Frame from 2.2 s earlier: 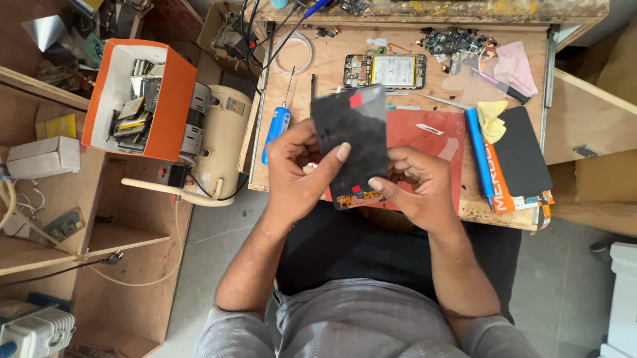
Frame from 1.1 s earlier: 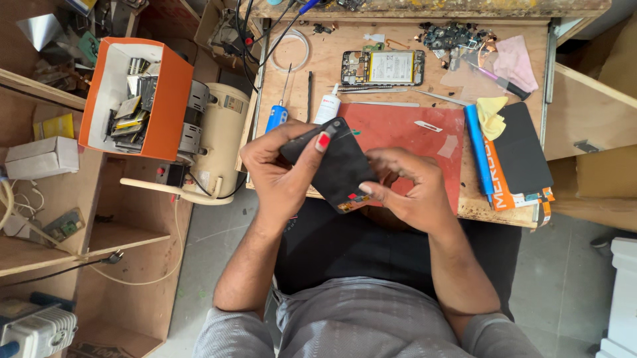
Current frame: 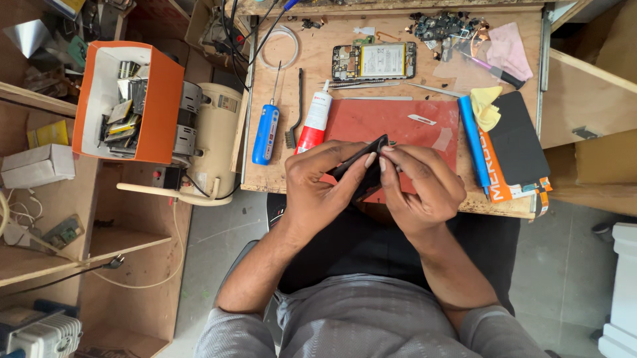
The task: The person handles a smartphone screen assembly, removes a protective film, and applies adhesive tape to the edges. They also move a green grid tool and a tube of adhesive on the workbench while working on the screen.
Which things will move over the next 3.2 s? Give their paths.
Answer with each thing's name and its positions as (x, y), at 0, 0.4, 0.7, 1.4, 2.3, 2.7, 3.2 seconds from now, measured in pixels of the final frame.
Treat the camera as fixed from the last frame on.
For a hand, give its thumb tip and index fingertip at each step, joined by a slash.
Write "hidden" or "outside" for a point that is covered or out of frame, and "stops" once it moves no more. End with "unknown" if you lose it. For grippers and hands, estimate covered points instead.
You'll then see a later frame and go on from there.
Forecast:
right hand: (385, 152)/(393, 147) (401, 154)/(406, 149) (407, 155)/(413, 152) (382, 153)/(385, 149) (384, 154)/(385, 150) (383, 154)/(382, 147) (380, 155)/(380, 144)

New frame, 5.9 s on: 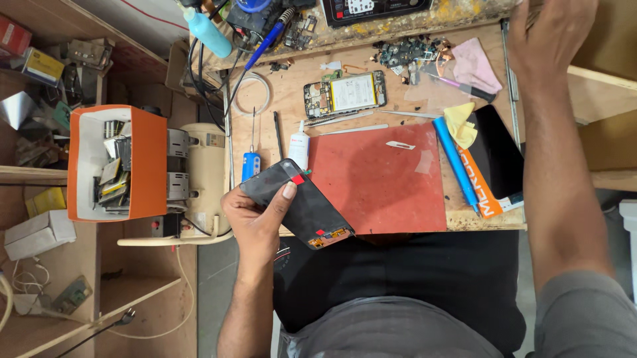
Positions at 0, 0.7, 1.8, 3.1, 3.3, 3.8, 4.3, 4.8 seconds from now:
black smartphone screen assembly: (298, 204) (296, 207) (309, 236) (340, 226) (334, 221) (330, 217) (331, 218) (324, 214)
left hand: (290, 189)/(287, 184) (289, 192)/(286, 190) (321, 225)/(315, 220) (326, 244)/(326, 243) (322, 238)/(321, 240) (319, 233)/(311, 242) (320, 234)/(316, 240) (313, 231)/(315, 229)
right hand: (529, 11)/outside (501, 18)/outside (336, 201)/(333, 190) (363, 247)/(355, 234) (357, 261)/(347, 231) (353, 247)/(341, 221) (350, 257)/(342, 224) (374, 236)/(350, 221)

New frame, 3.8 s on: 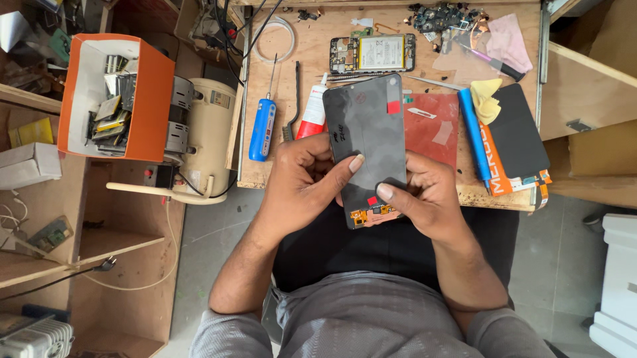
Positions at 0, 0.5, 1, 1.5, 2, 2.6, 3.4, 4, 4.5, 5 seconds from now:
black smartphone screen assembly: (366, 151) (369, 151) (362, 146) (357, 141) (353, 139) (353, 136) (336, 162) (337, 171) (337, 183) (339, 186)
left hand: (357, 161)/(346, 171) (358, 162)/(351, 170) (352, 157)/(352, 159) (346, 153)/(349, 148) (343, 152)/(341, 156) (342, 152)/(323, 170) (312, 207)/(353, 110) (315, 221)/(344, 130) (325, 237)/(348, 142) (335, 237)/(349, 149)
right hand: (383, 187)/(373, 162) (381, 195)/(375, 163) (409, 175)/(382, 163) (413, 176)/(382, 160) (409, 179)/(387, 167) (394, 186)/(382, 156) (397, 190)/(397, 157) (399, 188)/(407, 159) (396, 184)/(407, 159) (394, 180)/(405, 158)

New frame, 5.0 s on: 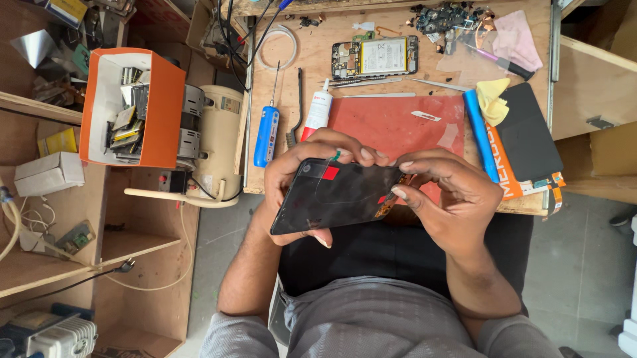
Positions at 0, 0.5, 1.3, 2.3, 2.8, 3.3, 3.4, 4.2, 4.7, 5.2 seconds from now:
black smartphone screen assembly: (338, 195) (341, 202) (348, 202) (354, 199) (360, 191) (346, 191) (340, 193) (330, 176) (343, 178) (327, 184)
clear protective film: hidden hidden hidden (364, 195) (374, 195) (365, 192) (359, 192) (352, 189) (361, 197) (333, 185)
left hand: (332, 248)/(345, 160) (341, 247)/(347, 165) (352, 248)/(359, 173) (360, 241)/(356, 167) (370, 231)/(365, 162) (361, 232)/(343, 155) (355, 233)/(335, 157) (344, 216)/(312, 149) (347, 220)/(325, 152) (327, 232)/(301, 151)
right hand: (397, 186)/(408, 164) (395, 181)/(407, 155) (401, 171)/(409, 164) (405, 196)/(413, 191) (418, 215)/(414, 209) (441, 195)/(437, 176) (439, 194)/(433, 162) (397, 220)/(400, 216) (427, 241)/(421, 234) (393, 210)/(400, 206)

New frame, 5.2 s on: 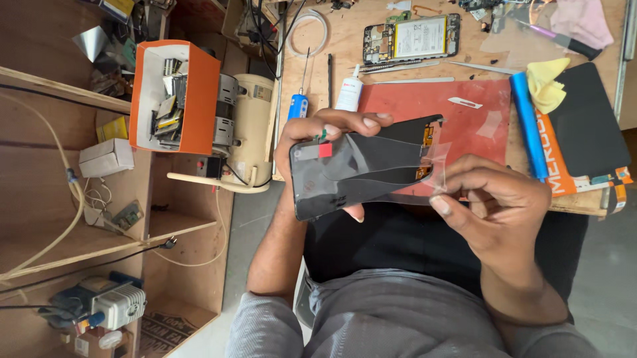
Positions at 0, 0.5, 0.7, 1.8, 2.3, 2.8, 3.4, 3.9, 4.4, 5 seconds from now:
clear protective film: (370, 169) (360, 173) (357, 175) (358, 176) (357, 175) (358, 179) (356, 178) (359, 181) (353, 181) (353, 180)
right hand: (436, 198)/(445, 193) (426, 189)/(431, 184) (423, 190)/(428, 184) (423, 193)/(430, 187) (423, 197)/(428, 191) (421, 194)/(428, 188) (421, 196)/(426, 191) (426, 204)/(432, 199) (418, 199)/(429, 194) (417, 200)/(427, 195)

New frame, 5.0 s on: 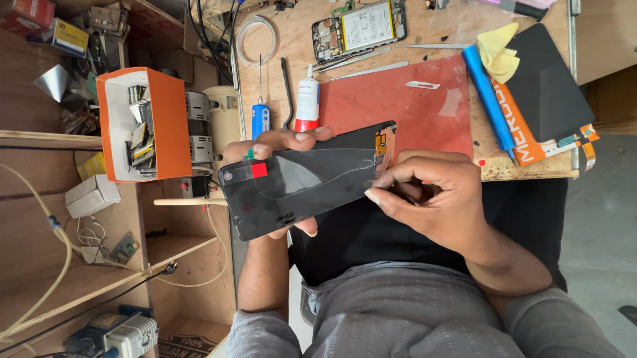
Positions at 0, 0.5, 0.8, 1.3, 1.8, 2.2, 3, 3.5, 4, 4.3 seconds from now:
black smartphone screen assembly: (306, 181) (317, 186) (322, 189) (341, 190) (339, 188) (335, 184) (331, 180) stops
clear protective film: (308, 184) (317, 186) (322, 189) (341, 190) (340, 188) (336, 187) (332, 184) (333, 184) (332, 184) (329, 180)
left hand: (310, 229)/(268, 153) (319, 232)/(285, 155) (324, 236)/(300, 154) (347, 230)/(339, 155) (348, 227)/(338, 146) (343, 228)/(335, 145) (330, 228)/(329, 142) (329, 229)/(330, 142) (325, 230)/(328, 144) (321, 228)/(319, 141)
right hand: (375, 193)/(383, 186) (396, 169)/(417, 148) (386, 168)/(399, 139) (379, 171)/(390, 143) (375, 168)/(389, 159) (376, 181)/(386, 167) (387, 183)/(388, 170) (384, 185)/(387, 173) (379, 184)/(385, 167) (382, 172)/(383, 153)

